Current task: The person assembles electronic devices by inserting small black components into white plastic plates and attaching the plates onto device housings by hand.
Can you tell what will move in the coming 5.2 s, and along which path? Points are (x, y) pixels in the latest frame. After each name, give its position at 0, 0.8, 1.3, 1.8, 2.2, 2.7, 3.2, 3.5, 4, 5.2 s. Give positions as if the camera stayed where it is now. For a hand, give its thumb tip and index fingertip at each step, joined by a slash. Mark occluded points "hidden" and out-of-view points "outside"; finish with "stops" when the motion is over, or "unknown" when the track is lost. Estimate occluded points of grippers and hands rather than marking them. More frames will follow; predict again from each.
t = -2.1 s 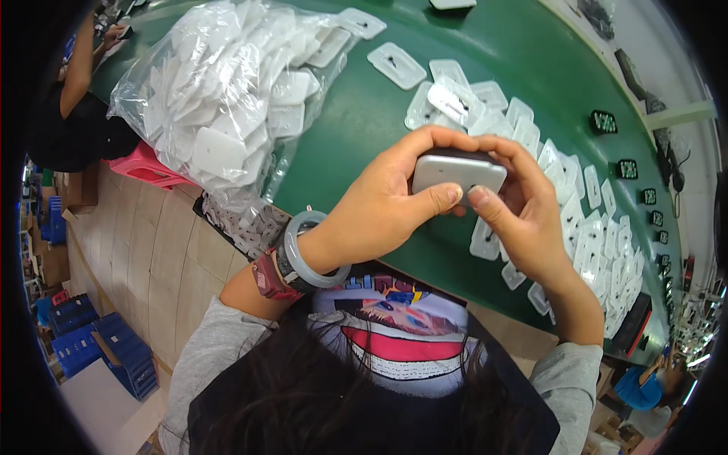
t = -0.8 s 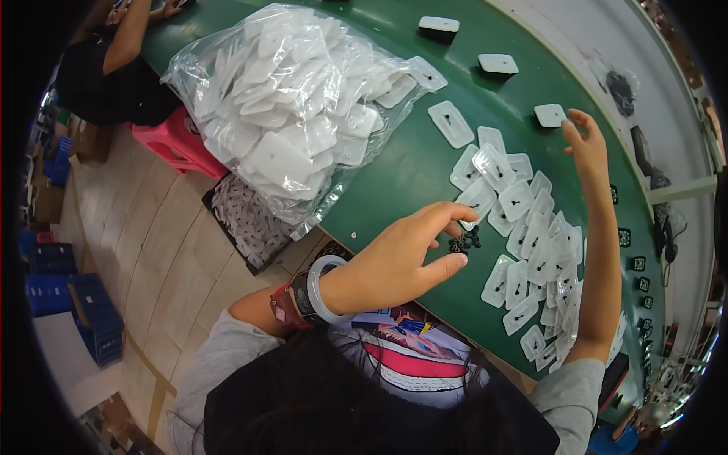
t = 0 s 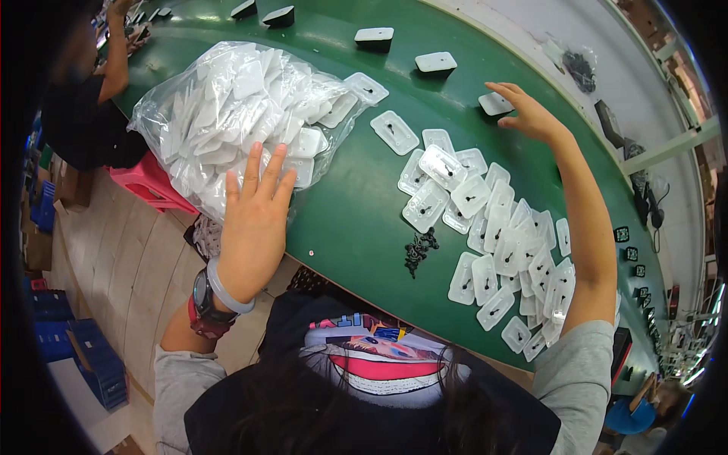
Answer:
black device with white cover: (496, 105) (455, 158) (450, 194) (421, 165) (493, 96) (473, 89) stops
clear bag of white plates: (237, 116) (237, 116) (237, 116) (237, 116) (237, 116) (243, 131) (246, 122) (247, 131) stops
left hand: (282, 205)/(290, 171) (442, 179)/(445, 135) (439, 207)/(450, 154) (423, 193)/(419, 143) (252, 227)/(220, 181) (230, 194)/(230, 189) (193, 152)/(195, 148) (202, 195)/(202, 189) (342, 146)/(349, 122) (357, 206)/(384, 186)
right hand: (507, 121)/(493, 89) (473, 185)/(463, 136) (474, 214)/(472, 158) (462, 168)/(461, 132) (509, 93)/(504, 97) (514, 75)/(518, 70) (362, 160)/(350, 142) (401, 191)/(386, 167) (473, 235)/(466, 215) (458, 255)/(457, 253)

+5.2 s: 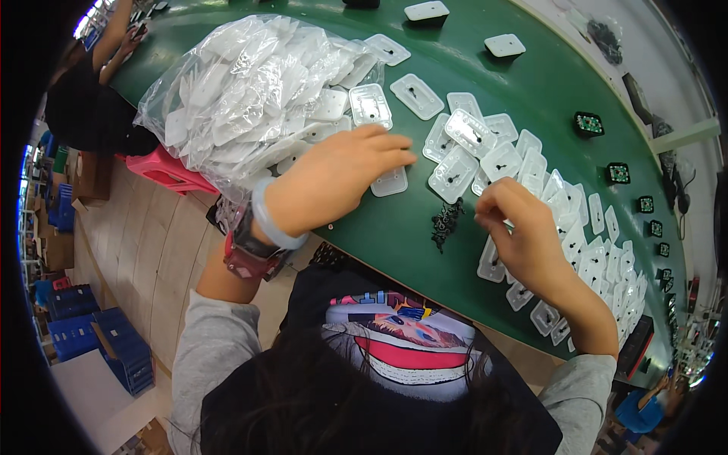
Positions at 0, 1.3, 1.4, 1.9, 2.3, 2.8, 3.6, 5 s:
white plastic plate: (389, 179) (475, 221) (477, 254) (476, 212) (473, 219) (476, 233) (471, 242) (477, 245)
small black component: hidden (500, 218) (493, 214) (493, 225) (486, 222) (488, 242) hidden (489, 247)
left hand: (374, 178)/(403, 155) (483, 244)/(498, 195) (483, 246)/(495, 207) (483, 206)/(481, 173) (465, 232)/(492, 178) (463, 254)/(496, 194) (464, 254)/(485, 218) (472, 274)/(477, 209)
right hand: (485, 231)/(484, 228) (510, 238)/(513, 230) (507, 238)/(510, 230) (502, 246)/(505, 234) (498, 238)/(497, 228) (502, 256)/(507, 249) (490, 265)/(496, 258) (493, 262)/(505, 248)

